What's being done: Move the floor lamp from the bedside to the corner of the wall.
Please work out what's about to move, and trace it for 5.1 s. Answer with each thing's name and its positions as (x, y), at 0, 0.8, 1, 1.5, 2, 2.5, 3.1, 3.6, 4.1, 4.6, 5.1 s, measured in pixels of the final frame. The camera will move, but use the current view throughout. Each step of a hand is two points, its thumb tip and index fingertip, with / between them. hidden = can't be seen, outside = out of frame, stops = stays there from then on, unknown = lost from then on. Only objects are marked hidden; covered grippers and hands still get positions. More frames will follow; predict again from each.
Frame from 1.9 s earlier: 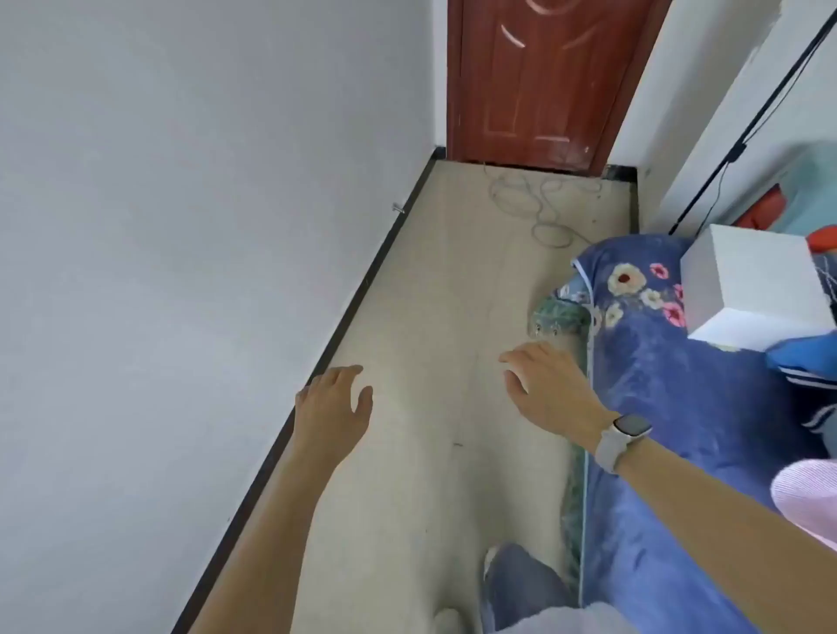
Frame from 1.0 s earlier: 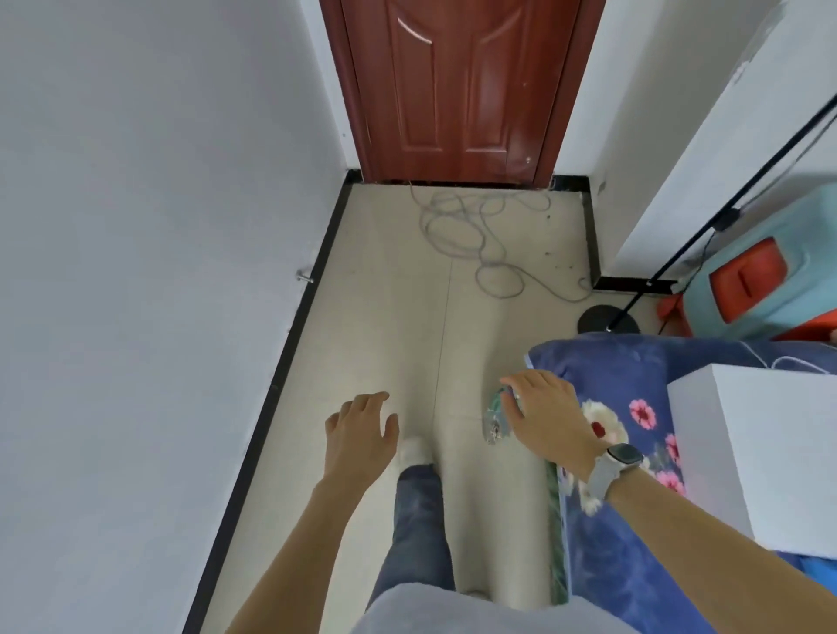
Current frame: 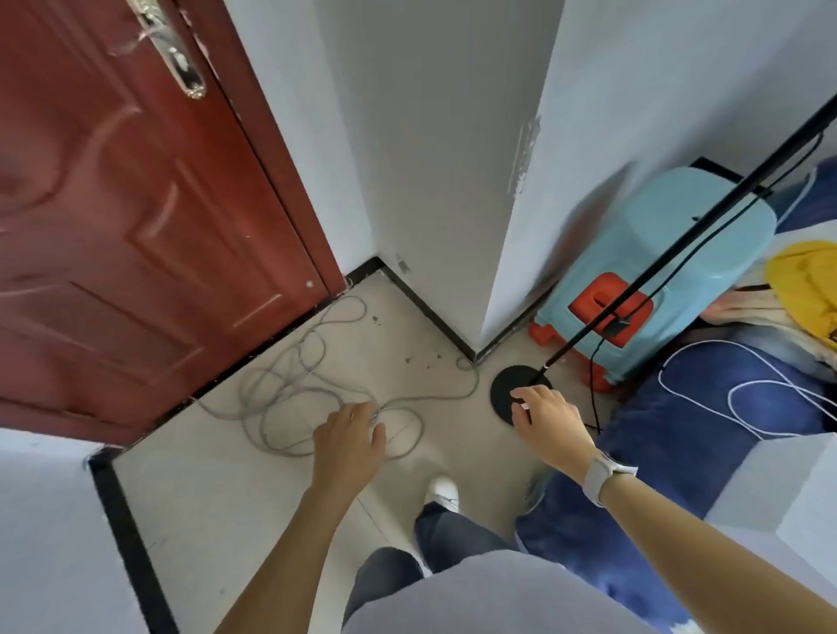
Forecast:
black floor lamp: (641, 282) (653, 263) (640, 282) (606, 273) (622, 271) (737, 391) hidden hidden hidden hidden hidden
black power cord with switch: (615, 328) (615, 328) (615, 328) (596, 313) (587, 307) (631, 424) hidden hidden hidden hidden hidden
left hand: (375, 431)/(372, 426) (678, 282)/(681, 274) (683, 294)/(676, 305) (652, 280)/(625, 289) (678, 273)/(632, 274) (826, 417)/(733, 387) unknown
right hand: (516, 409)/(511, 399) (612, 336)/(654, 341) (594, 354)/(637, 361) (581, 321)/(583, 319) (564, 316)/(569, 316) (596, 410)/(588, 408) outside unknown

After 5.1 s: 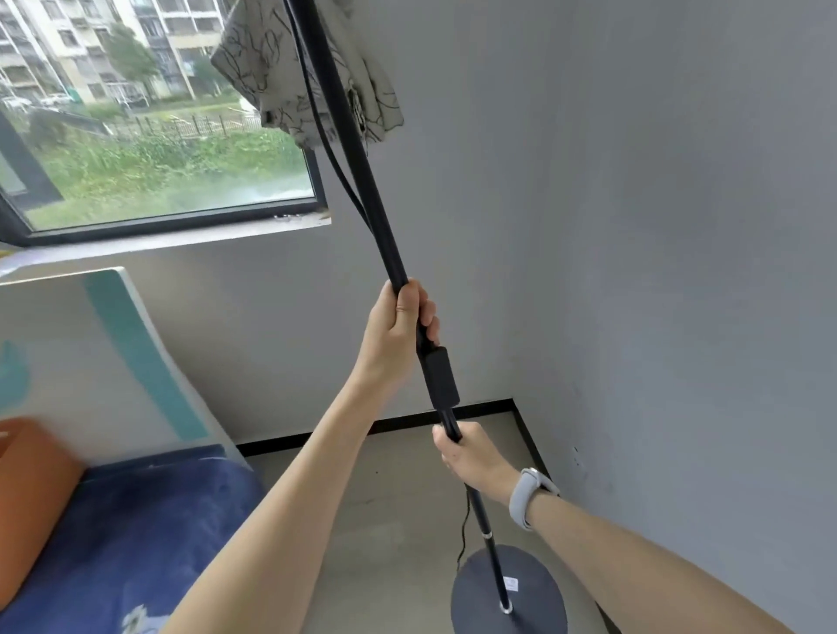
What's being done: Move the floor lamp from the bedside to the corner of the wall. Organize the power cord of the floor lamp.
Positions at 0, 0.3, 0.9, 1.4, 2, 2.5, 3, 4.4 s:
black floor lamp: (416, 327) (449, 287) (476, 269) (486, 325) (488, 339) (484, 271) stops
black power cord with switch: (441, 376) (464, 325) (483, 300) (492, 350) (501, 366) (530, 320) (511, 306) (513, 273)
left hand: (410, 284)/(422, 304) (452, 254)/(461, 264) (478, 259)/(486, 264) (491, 319)/(498, 322) (492, 337)/(501, 335) (496, 320)/(492, 322) (487, 283)/(487, 267) (504, 264)/(502, 267)
right hand: (434, 430)/(458, 447) (454, 364)/(470, 374) (467, 326)/(477, 337) (481, 371)/(486, 372) (494, 385)/(491, 388) (554, 327)/(548, 333) (540, 308)/(532, 317) (508, 255)/(508, 253)

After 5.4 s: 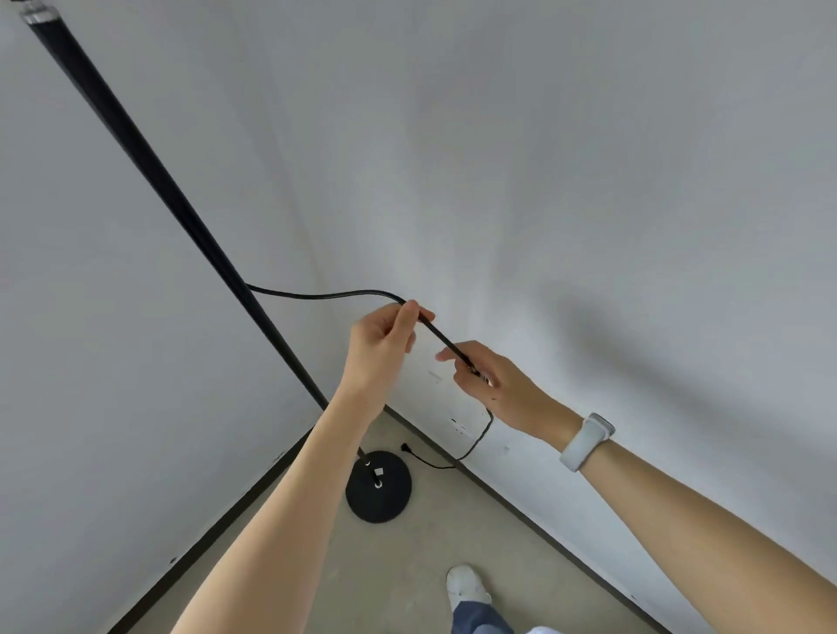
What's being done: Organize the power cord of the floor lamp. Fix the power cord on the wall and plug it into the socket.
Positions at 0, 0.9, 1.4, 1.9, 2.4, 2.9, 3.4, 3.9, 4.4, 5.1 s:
black power cord with switch: (451, 346) (496, 443) (506, 420) (468, 410) (445, 391) (443, 383) (440, 377) (449, 386) (467, 405) (489, 418)
left hand: (410, 302)/(434, 322) (418, 426)/(449, 435) (449, 394)/(453, 404) (403, 413)/(422, 403) (418, 377)/(433, 370) (423, 370)/(422, 376) (409, 357)/(408, 360) (439, 384)/(442, 378) (447, 384)/(449, 386) (478, 406)/(471, 407)
right hand: (454, 367)/(438, 368) (521, 455)/(519, 463) (566, 486)/(564, 492) (506, 431)/(505, 432) (460, 403)/(461, 401) (457, 391)/(460, 391) (464, 404)/(468, 400) (465, 403)/(467, 405) (497, 436)/(495, 439) (514, 433)/(515, 436)

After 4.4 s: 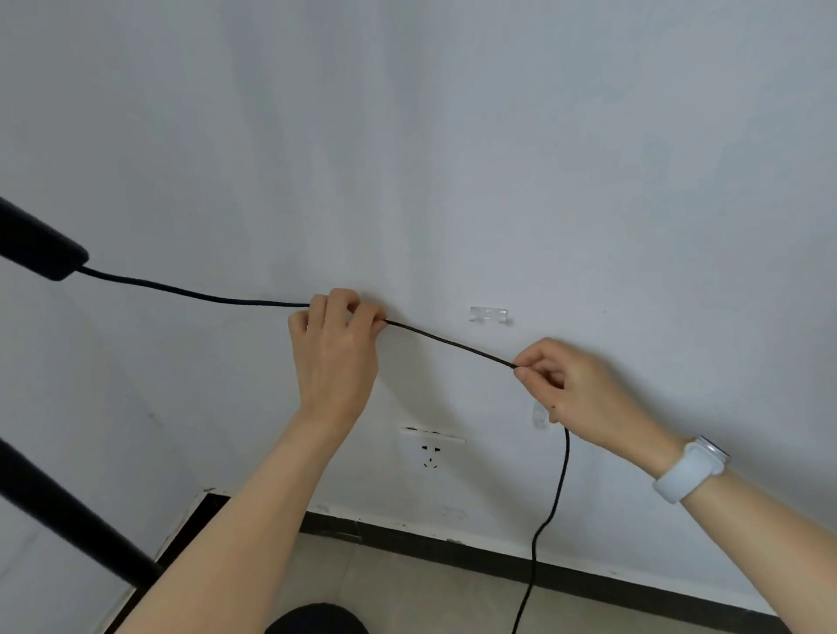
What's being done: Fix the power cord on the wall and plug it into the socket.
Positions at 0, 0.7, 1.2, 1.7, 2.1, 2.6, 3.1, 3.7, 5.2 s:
black power cord with switch: (425, 335) (483, 328) (494, 315) (496, 308) (512, 317) (520, 317) (520, 304) (530, 306) (562, 443)
left hand: (366, 317)/(371, 319) (447, 334)/(435, 339) (455, 314)/(449, 320) (429, 302)/(424, 307) (523, 391)/(520, 397) (548, 377)/(541, 391) (490, 451)/(486, 450) (518, 560)/(514, 513) (442, 508)/(435, 510)
right hand: (517, 368)/(516, 374) (556, 312)/(560, 317) (557, 308)/(566, 323) (610, 422)/(602, 433) (561, 442)/(555, 464) (581, 450)/(574, 463) (535, 460)/(525, 479) (516, 472)/(502, 475) (494, 515)/(487, 514)

